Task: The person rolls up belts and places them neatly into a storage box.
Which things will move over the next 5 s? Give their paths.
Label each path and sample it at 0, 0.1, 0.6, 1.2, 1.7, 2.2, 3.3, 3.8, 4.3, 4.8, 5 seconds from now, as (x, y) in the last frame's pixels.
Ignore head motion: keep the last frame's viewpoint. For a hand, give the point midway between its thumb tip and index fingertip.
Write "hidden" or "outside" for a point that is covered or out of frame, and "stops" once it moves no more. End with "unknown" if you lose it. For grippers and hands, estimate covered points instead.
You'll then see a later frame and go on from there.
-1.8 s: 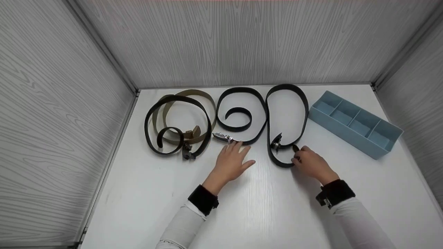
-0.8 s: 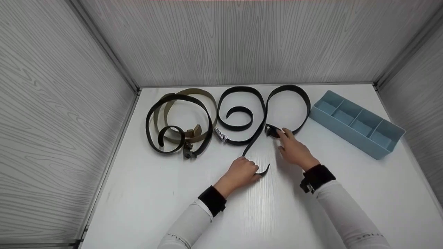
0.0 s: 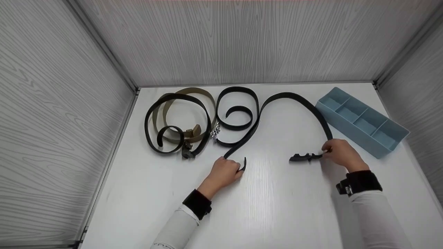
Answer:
black belt with dark buckle: (277, 124) (277, 125) (283, 131) (285, 134) (285, 134) (285, 134) (283, 135) (283, 136) stops
left hand: (236, 168) (238, 168) (255, 168) (241, 148) (246, 150) (248, 151) (248, 154) stops
right hand: (319, 150) (319, 147) (269, 160) (268, 167) (264, 164) (263, 157) (255, 153) (259, 162) (254, 156) (259, 161) (254, 158)

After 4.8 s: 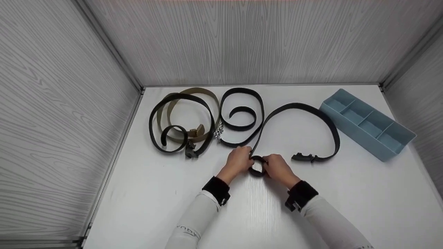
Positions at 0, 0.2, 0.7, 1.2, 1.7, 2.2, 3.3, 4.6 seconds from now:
left hand: (248, 156) (248, 155) (247, 152) (243, 152) (238, 153) (238, 153) (244, 153) (245, 154)
right hand: (261, 162) (257, 158) (260, 161) (272, 147) (314, 158) (296, 152) (254, 156) (261, 162)

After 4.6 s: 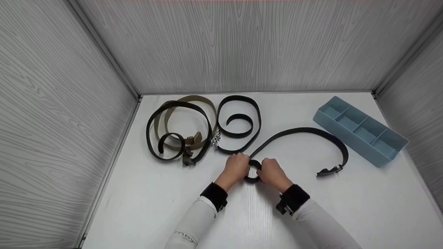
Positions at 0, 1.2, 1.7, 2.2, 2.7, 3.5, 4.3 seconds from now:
black belt with dark buckle: (282, 155) (278, 159) (278, 159) (276, 161) (274, 163) (272, 165) (271, 166)

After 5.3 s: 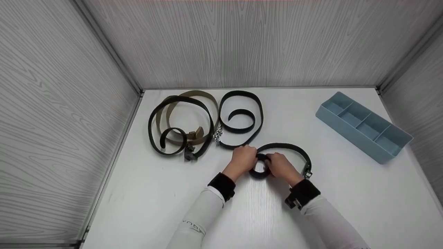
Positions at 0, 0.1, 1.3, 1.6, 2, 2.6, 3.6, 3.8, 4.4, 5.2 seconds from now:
right hand: (264, 159) (269, 157) (291, 155) (268, 162) (266, 162) (268, 162) (267, 161) (267, 162) (267, 158) (277, 155)

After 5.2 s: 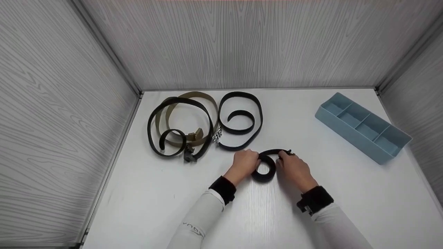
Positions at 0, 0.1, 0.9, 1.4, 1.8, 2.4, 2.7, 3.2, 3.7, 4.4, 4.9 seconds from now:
left hand: (254, 157) (253, 157) (254, 156) (253, 156) (251, 157) (253, 158) (254, 157) (256, 160) (257, 160) (265, 155) (264, 155)
right hand: (276, 156) (278, 158) (279, 159) (268, 164) (266, 160) (269, 159) (273, 164) (273, 162) (275, 158) (271, 159) (270, 159)

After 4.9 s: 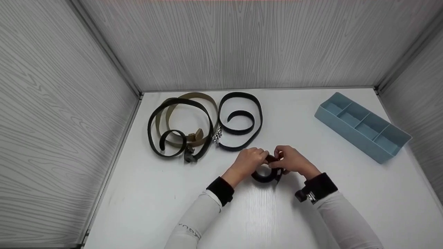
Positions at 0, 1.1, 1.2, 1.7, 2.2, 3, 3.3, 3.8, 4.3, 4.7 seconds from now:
black belt with dark buckle: (267, 169) (278, 162) (283, 159) (326, 139) (380, 122) (391, 134) (387, 134) (389, 133) (388, 137) (388, 137)
left hand: (264, 155) (263, 153) (262, 154) (249, 155) (243, 159) (243, 161) (242, 163) (242, 162) (239, 153) (228, 146)
right hand: (270, 159) (280, 152) (286, 149) (330, 129) (389, 113) (398, 128) (388, 130) (381, 132) (349, 124) (309, 136)

